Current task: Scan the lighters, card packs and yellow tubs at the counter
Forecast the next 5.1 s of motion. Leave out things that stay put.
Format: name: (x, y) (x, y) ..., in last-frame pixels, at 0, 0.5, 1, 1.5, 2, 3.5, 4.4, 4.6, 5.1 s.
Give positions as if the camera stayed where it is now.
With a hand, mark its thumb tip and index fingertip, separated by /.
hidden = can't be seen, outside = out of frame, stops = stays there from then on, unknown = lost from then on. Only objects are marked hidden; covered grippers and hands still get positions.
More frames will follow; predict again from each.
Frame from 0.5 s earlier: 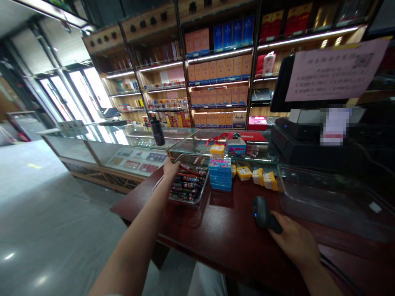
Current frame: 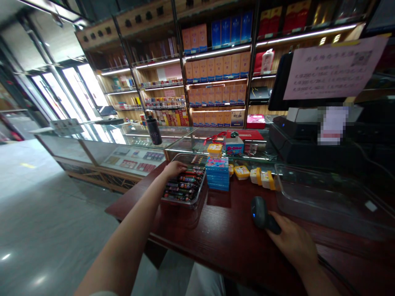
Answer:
black handheld barcode scanner: (262, 215) (263, 214) (263, 215) (266, 207) (274, 215) (300, 216) (301, 218) (299, 222) (298, 222)
empty clear plastic tray: (331, 201) (331, 201) (331, 201) (350, 198) (361, 197) stops
small yellow tub: (268, 179) (268, 179) (268, 179) (268, 179) (270, 178) (250, 181) (267, 192) (275, 187) (279, 175)
left hand: (186, 171)/(185, 168) (188, 169)/(190, 164) (270, 184)/(274, 177) (318, 204)/(307, 191) (271, 180)/(277, 181) (246, 182)/(244, 178) (268, 200)/(264, 191) (273, 195)/(274, 186) (275, 180)/(278, 174)
right hand: (269, 225)/(268, 214) (269, 223)/(268, 213) (268, 224)/(269, 215) (279, 228)/(282, 225) (281, 227)/(281, 216) (295, 223)/(291, 224) (309, 230)/(310, 216) (311, 236)/(309, 219) (310, 236)/(308, 219)

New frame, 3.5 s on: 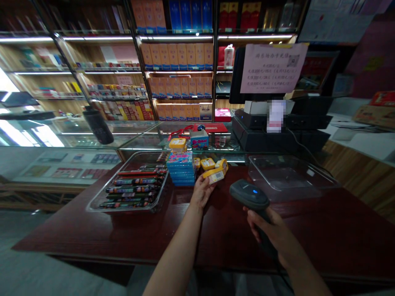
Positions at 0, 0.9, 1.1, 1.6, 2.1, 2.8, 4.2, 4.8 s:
small yellow tub: (214, 175) (229, 183) (236, 177) (240, 165) (245, 164) stops
small yellow tub: (222, 165) (222, 165) (222, 165) (222, 165) (222, 165) (224, 168) (218, 177) (218, 171)
left hand: (210, 177)/(208, 173) (230, 190)/(226, 183) (235, 184)/(235, 177) (236, 171)/(239, 165) (241, 170)/(243, 166) (223, 166)/(220, 165) (209, 171)/(215, 170) (212, 171)/(213, 169)
right hand: (247, 210)/(246, 210) (261, 210)/(261, 198) (263, 215)/(261, 201) (262, 215)/(260, 201) (261, 214)/(260, 200) (262, 214)/(260, 201) (243, 216)/(244, 210) (251, 211)/(250, 200)

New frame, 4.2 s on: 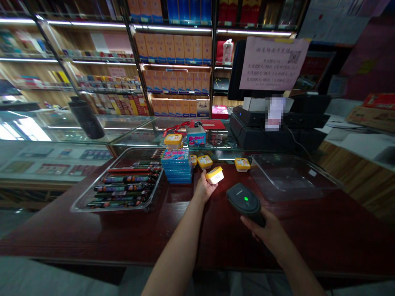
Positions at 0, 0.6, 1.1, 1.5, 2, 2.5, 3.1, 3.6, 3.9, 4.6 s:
black handheld barcode scanner: (246, 204) (242, 200) (246, 203) (245, 202) (244, 202) (244, 202) (243, 201) (243, 218) (235, 200) (237, 203)
empty clear plastic tray: (291, 177) (291, 177) (291, 177) (291, 177) (291, 177) (291, 177) (292, 173) (299, 186) (300, 184) (301, 184)
small yellow tub: (215, 175) (215, 169) (233, 156) (240, 157) stops
left hand: (206, 169)/(212, 168) (208, 169)/(210, 167) (231, 154)/(229, 155) (237, 153)/(234, 155) (238, 164)/(236, 159) (246, 169)/(238, 155) (255, 167)/(262, 161) (285, 196)/(287, 201) (310, 210)/(312, 209) (347, 239)/(347, 210)
right hand: (241, 216)/(242, 209) (248, 210)/(247, 199) (251, 212)/(250, 200) (251, 212)/(250, 200) (251, 211)/(250, 200) (251, 212)/(250, 199) (250, 211)/(249, 199) (247, 219)/(245, 209) (250, 220)/(240, 206) (251, 222)/(246, 209)

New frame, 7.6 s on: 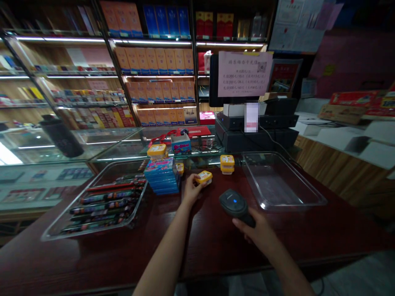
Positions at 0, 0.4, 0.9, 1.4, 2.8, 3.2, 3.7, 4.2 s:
black handheld barcode scanner: (235, 206) (230, 210) (239, 213) (249, 209) (243, 210) (240, 214) (227, 215) (228, 215)
small yellow tub: (204, 178) (203, 179) (218, 183) (228, 176) (232, 176) stops
small yellow tub: (180, 169) (180, 169) (180, 169) (180, 169) (201, 173) (203, 177) (201, 181) (201, 182)
left hand: (205, 183)/(200, 179) (203, 181)/(198, 179) (217, 191)/(213, 179) (233, 186)/(227, 168) (205, 180)/(210, 178) (206, 187)/(199, 173) (202, 184)/(196, 177) (203, 184)/(197, 177)
right hand: (234, 218)/(235, 214) (225, 222)/(227, 218) (236, 225)/(237, 217) (246, 222)/(247, 214) (241, 223)/(244, 215) (238, 228)/(240, 219) (224, 229)/(227, 221) (224, 228)/(228, 220)

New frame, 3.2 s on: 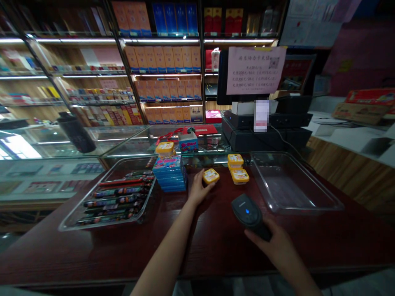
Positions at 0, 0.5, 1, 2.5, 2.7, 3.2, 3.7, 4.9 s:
black handheld barcode scanner: (249, 215) (236, 215) (237, 215) stops
small yellow tub: (210, 176) (209, 180) (209, 180) hidden (235, 151) (237, 150) (242, 151) (242, 153)
right hand: (247, 229)/(249, 219) (233, 229)/(235, 221) (233, 228)/(236, 220) (247, 219)/(241, 206) (247, 219)/(242, 206) (247, 218)/(242, 205) (247, 219)/(242, 205) (247, 220)/(242, 209)

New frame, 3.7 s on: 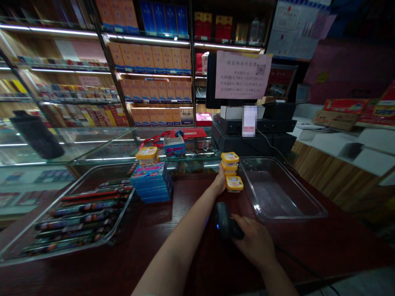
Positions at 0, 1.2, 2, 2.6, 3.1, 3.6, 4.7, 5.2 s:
small yellow tub: (147, 153) (149, 152) (198, 190) (200, 192) (198, 189) (215, 165) (231, 151) (230, 153)
left hand: (219, 163)/(233, 164) (157, 154)/(148, 149) (195, 187)/(195, 184) (198, 189)/(197, 185) (195, 187)/(196, 185) (220, 169)/(212, 161) (229, 158)/(226, 154) (201, 156)/(202, 152)
right hand: (236, 232)/(231, 216) (236, 234)/(231, 222) (230, 233)/(231, 224) (221, 244)/(223, 225) (237, 232)/(231, 218) (237, 232)/(230, 218) (238, 232)/(230, 219) (238, 235)/(231, 221)

